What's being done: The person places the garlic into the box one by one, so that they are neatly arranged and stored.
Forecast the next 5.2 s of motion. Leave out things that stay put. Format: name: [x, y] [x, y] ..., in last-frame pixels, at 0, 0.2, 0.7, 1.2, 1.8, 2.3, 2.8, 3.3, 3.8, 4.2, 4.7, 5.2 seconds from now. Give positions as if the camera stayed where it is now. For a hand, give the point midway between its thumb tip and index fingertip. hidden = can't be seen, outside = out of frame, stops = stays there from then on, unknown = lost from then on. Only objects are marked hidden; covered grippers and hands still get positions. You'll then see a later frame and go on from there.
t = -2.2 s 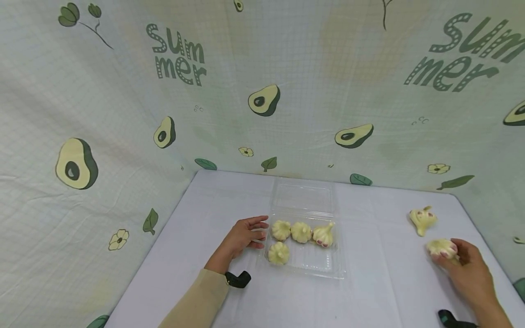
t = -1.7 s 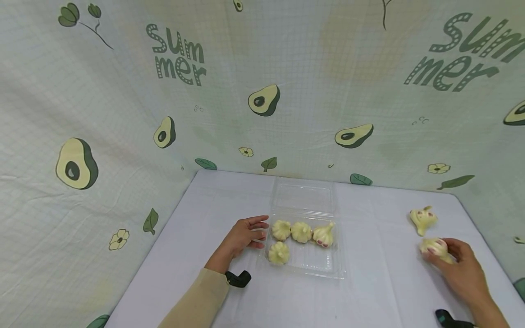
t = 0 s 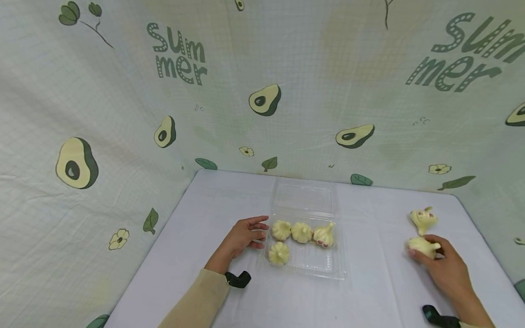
white garlic bulb: [421, 247] [420, 248] [418, 249] [413, 247] [403, 243] [403, 243] [402, 241] [401, 242] [402, 242] [400, 242] stops
right hand: [427, 245] [427, 245] [422, 247] [420, 246] [415, 241] [416, 241] [411, 240] [411, 241] [414, 242] [412, 242] stops

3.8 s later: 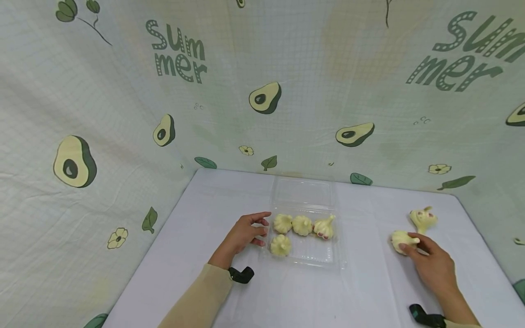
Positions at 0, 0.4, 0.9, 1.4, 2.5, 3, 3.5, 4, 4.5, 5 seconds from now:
white garlic bulb: [402, 241] [400, 242] [399, 241] [397, 239] [362, 223] [335, 227] [319, 232] [310, 236] [304, 242] [304, 244]
right hand: [414, 242] [411, 242] [411, 242] [410, 241] [371, 224] [343, 228] [326, 235] [315, 239] [308, 244] [308, 248]

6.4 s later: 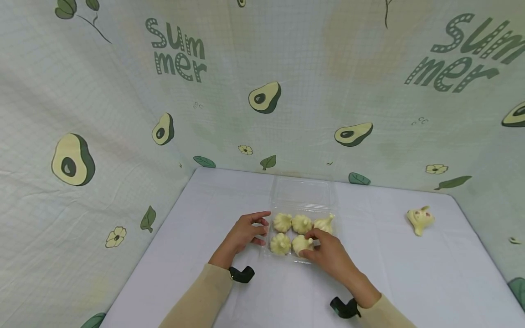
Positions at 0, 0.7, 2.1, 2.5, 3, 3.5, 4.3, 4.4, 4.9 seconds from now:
right hand: [305, 250] [308, 250] [318, 232] [329, 225] [359, 210] [394, 206] [436, 210] [437, 211] [436, 214]

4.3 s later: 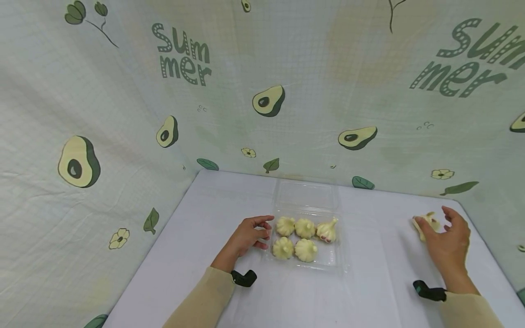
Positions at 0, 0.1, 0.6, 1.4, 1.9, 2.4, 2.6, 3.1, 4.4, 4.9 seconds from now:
garlic bulb with purple spots: [426, 224] [426, 224] [425, 224] [425, 223] [423, 223] [419, 222] [417, 223] [416, 224] [410, 228] [407, 231]
right hand: [441, 216] [443, 217] [441, 220] [439, 226] [437, 226] [429, 225] [429, 225] [428, 226] [422, 226] [418, 229]

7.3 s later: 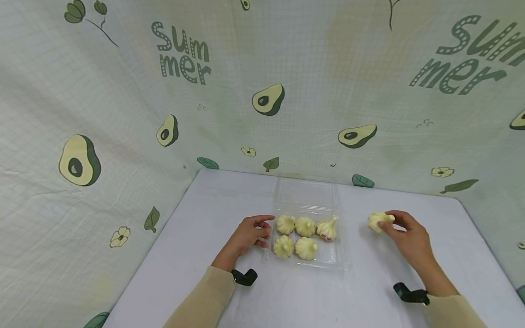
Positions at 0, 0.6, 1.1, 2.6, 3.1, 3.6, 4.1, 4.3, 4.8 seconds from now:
garlic bulb with purple spots: [379, 221] [365, 223] [345, 232] [329, 246] [327, 251] stops
right hand: [388, 220] [374, 222] [353, 231] [334, 245] [333, 253] [335, 254] [334, 253] [333, 253] [334, 245]

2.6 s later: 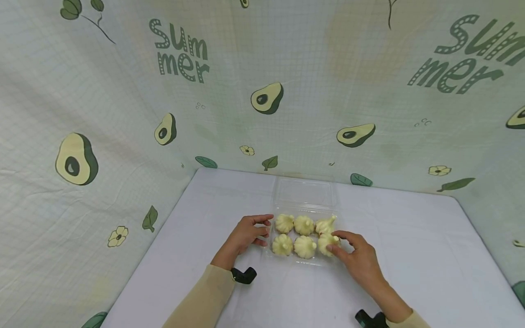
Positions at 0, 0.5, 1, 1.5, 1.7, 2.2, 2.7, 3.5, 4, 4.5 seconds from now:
right hand: [333, 244] [331, 251] [333, 253] [333, 251] [332, 251] [333, 243] [347, 225] [344, 227] [343, 223] [343, 221]

